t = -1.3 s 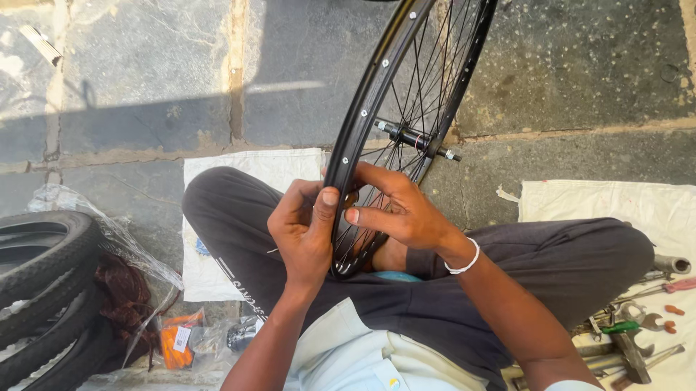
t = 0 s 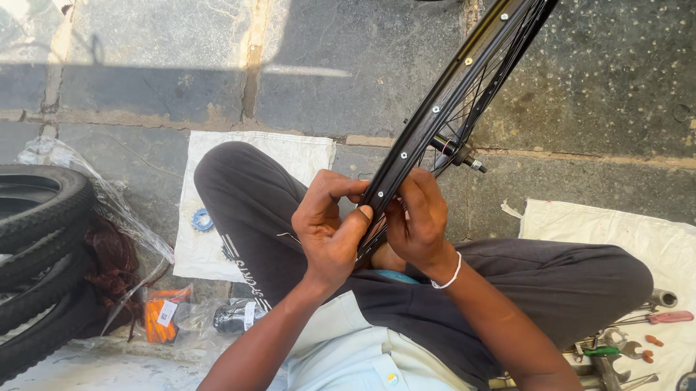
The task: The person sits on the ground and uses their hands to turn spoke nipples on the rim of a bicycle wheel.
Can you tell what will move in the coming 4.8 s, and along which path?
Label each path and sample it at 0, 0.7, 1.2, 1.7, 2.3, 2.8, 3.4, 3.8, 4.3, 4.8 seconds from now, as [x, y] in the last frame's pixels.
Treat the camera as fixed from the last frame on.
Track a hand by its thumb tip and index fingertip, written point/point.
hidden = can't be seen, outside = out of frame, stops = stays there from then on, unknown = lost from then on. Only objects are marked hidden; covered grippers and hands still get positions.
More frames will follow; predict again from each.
black spoked bicycle wheel: [446, 125] [448, 129] [444, 129] [441, 131] [429, 136] [423, 133] [422, 130] [428, 132] [429, 132] [434, 133]
small round metal spoke wrench: hidden [421, 191] hidden hidden [387, 177] [352, 196] [343, 190] [362, 185] [364, 192] hidden
left hand: [361, 213]/[365, 188] [403, 211]/[391, 173] [393, 231]/[371, 194] [390, 230]/[367, 187] [366, 216]/[348, 182] [350, 219]/[330, 192] [344, 215]/[327, 175] [354, 214]/[339, 170] [365, 210]/[341, 174] [389, 235]/[366, 195]
right hand: [390, 194]/[395, 176] [411, 208]/[426, 189] [388, 220]/[370, 184] [375, 207]/[374, 175] [379, 193]/[389, 167] [356, 213]/[336, 181] [335, 188]/[346, 173] [363, 198]/[367, 176] [357, 198]/[364, 163] [390, 214]/[363, 173]

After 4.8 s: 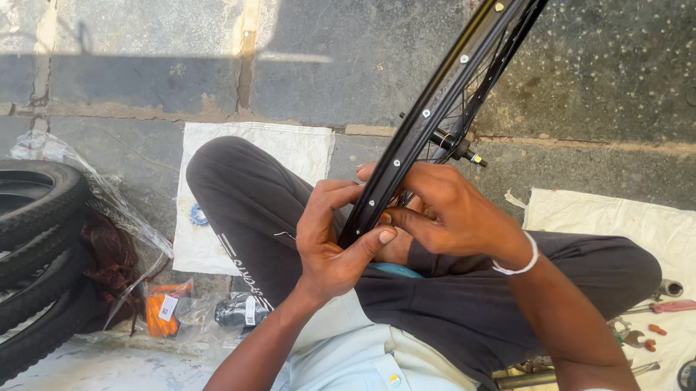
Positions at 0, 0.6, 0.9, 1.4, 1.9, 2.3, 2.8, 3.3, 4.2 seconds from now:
small round metal spoke wrench: hidden hidden hidden [383, 177] [357, 197] [364, 204] [405, 169] [352, 198] [360, 198]
left hand: [390, 233]/[366, 192] [383, 228]/[363, 176] [390, 225]/[369, 167] [365, 218]/[346, 179] [359, 231]/[341, 191] [366, 224]/[352, 192] [380, 186]/[362, 149] [358, 227]/[333, 184] [357, 232]/[339, 191]
right hand: [391, 211]/[363, 169] [372, 199]/[377, 175] [383, 188]/[382, 170] [386, 195]/[391, 166] [352, 204]/[354, 178] [363, 209]/[370, 189] [396, 186]/[406, 166] [358, 220]/[338, 174] [357, 219]/[330, 175]

